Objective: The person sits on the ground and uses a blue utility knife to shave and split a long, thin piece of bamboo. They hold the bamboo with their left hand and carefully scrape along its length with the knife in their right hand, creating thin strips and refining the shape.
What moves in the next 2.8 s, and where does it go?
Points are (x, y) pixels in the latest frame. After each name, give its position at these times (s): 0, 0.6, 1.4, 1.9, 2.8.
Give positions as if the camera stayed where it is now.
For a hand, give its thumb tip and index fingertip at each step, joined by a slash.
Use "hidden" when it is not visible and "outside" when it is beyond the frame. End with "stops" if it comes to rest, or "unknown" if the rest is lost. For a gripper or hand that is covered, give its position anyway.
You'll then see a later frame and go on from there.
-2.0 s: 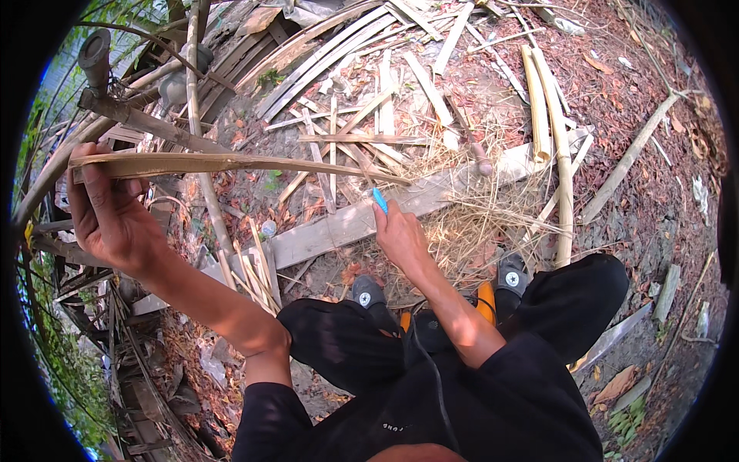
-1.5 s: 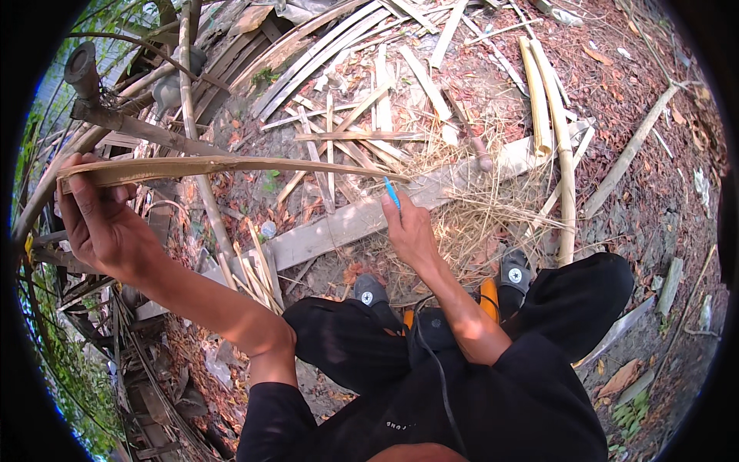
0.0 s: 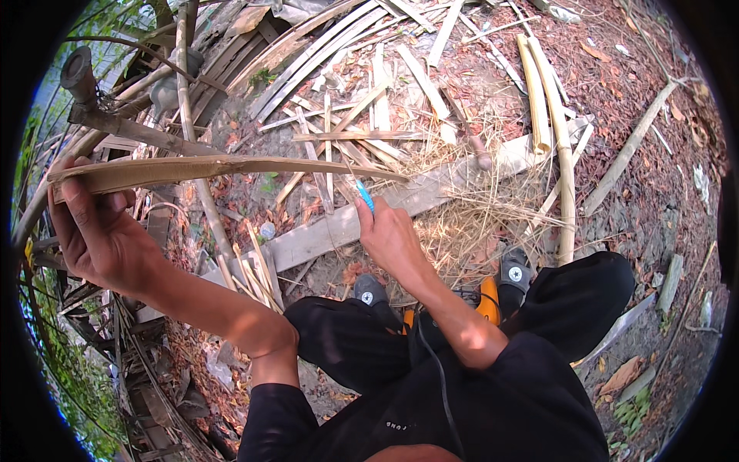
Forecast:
blue utility knife: (364, 194) (386, 196) (419, 208) (396, 195) (407, 193)
left hand: (65, 193)/(66, 161) (62, 195)/(64, 161) (71, 181)/(73, 151) (68, 205)/(68, 173) (69, 207)/(72, 183)
right hand: (360, 203)/(372, 215) (377, 201)/(389, 214) (413, 214)/(420, 224) (392, 200)/(397, 212) (397, 195)/(405, 207)

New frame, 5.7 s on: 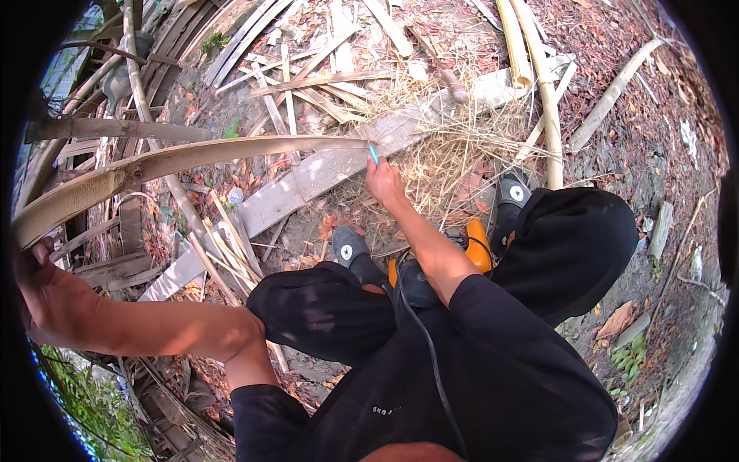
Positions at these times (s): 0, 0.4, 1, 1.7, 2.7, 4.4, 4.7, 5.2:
long split bamboo strip: hidden (149, 169) (144, 175) (153, 177) (155, 172) hidden (150, 191) (116, 196)
blue utility knife: (373, 154) (390, 157) (371, 158) (393, 172) (390, 167) (386, 161) (389, 162) (265, 140)
right hand: (370, 158)/(376, 167) (385, 161)/(392, 171) (368, 160)/(374, 169) (388, 172)/(397, 181) (382, 173)/(391, 181) (386, 172)/(394, 173) (388, 164)/(394, 168) (263, 156)/(264, 156)

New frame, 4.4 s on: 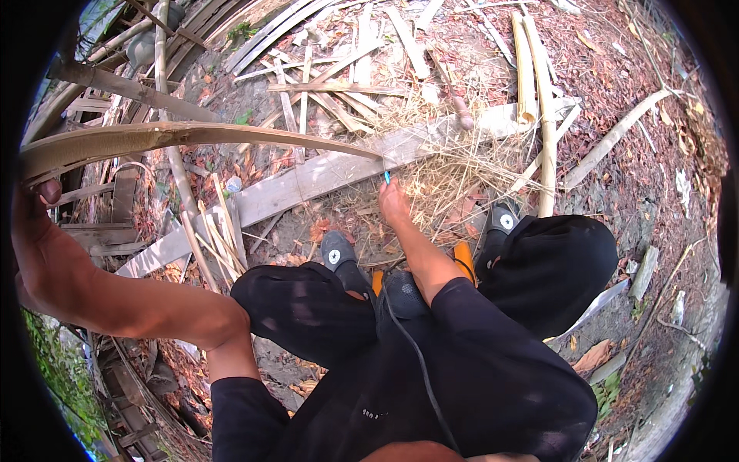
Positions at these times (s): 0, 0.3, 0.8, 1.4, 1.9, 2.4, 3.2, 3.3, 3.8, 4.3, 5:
long split bamboo strip: hidden (168, 148) (144, 135) (119, 125) (106, 131) (119, 138) (51, 136) (63, 141) (49, 131) (71, 145) (121, 120)
blue utility knife: (387, 176) (389, 177) (288, 126) (51, 144) hidden (146, 136) hidden hidden hidden hidden (148, 107)
right hand: (385, 186)/(393, 189) (388, 178)/(393, 184) (284, 140)/(283, 141) (61, 196)/(76, 164) (51, 214)/(69, 187) (154, 169)/(178, 156) (42, 156)/(60, 123) unknown

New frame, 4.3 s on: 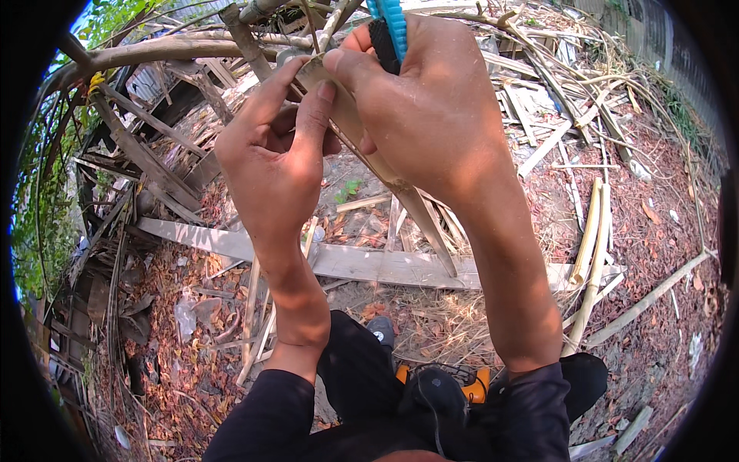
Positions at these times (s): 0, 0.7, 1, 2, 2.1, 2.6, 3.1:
long split bamboo strip: (387, 176) (375, 167) (389, 184) (396, 195) (379, 191) (409, 198) (407, 194)
blue utility knife: (389, 25) (396, 176) (411, 223) (417, 248) (435, 265) (418, 234) (470, 305)
left hand: (329, 87)/(304, 57) (305, 93)/(287, 67) (301, 96)/(280, 70) (296, 105)/(279, 70) (292, 105)/(276, 73) (313, 100)/(304, 67) (303, 101)/(301, 71)
right hand: (364, 33)/(377, 55) (398, 196)/(402, 203) (405, 246)/(421, 253) (408, 266)/(420, 270) (437, 287)/(442, 295) (413, 257)/(426, 266) (462, 311)/(466, 316)

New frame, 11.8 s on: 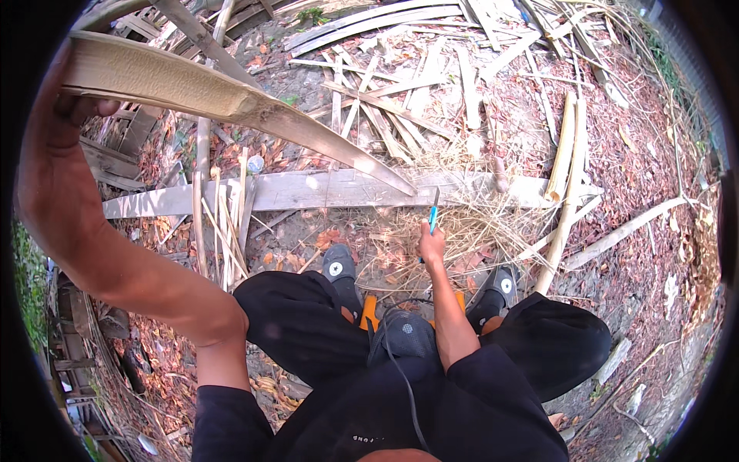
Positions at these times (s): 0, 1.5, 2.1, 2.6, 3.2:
long split bamboo strip: hidden (362, 63) outside outside outside
blue utility knife: (433, 216) (479, 161) outside outside outside
right hand: (423, 220)/(423, 234) (471, 173)/(463, 175) outside outside (590, 51)/outside

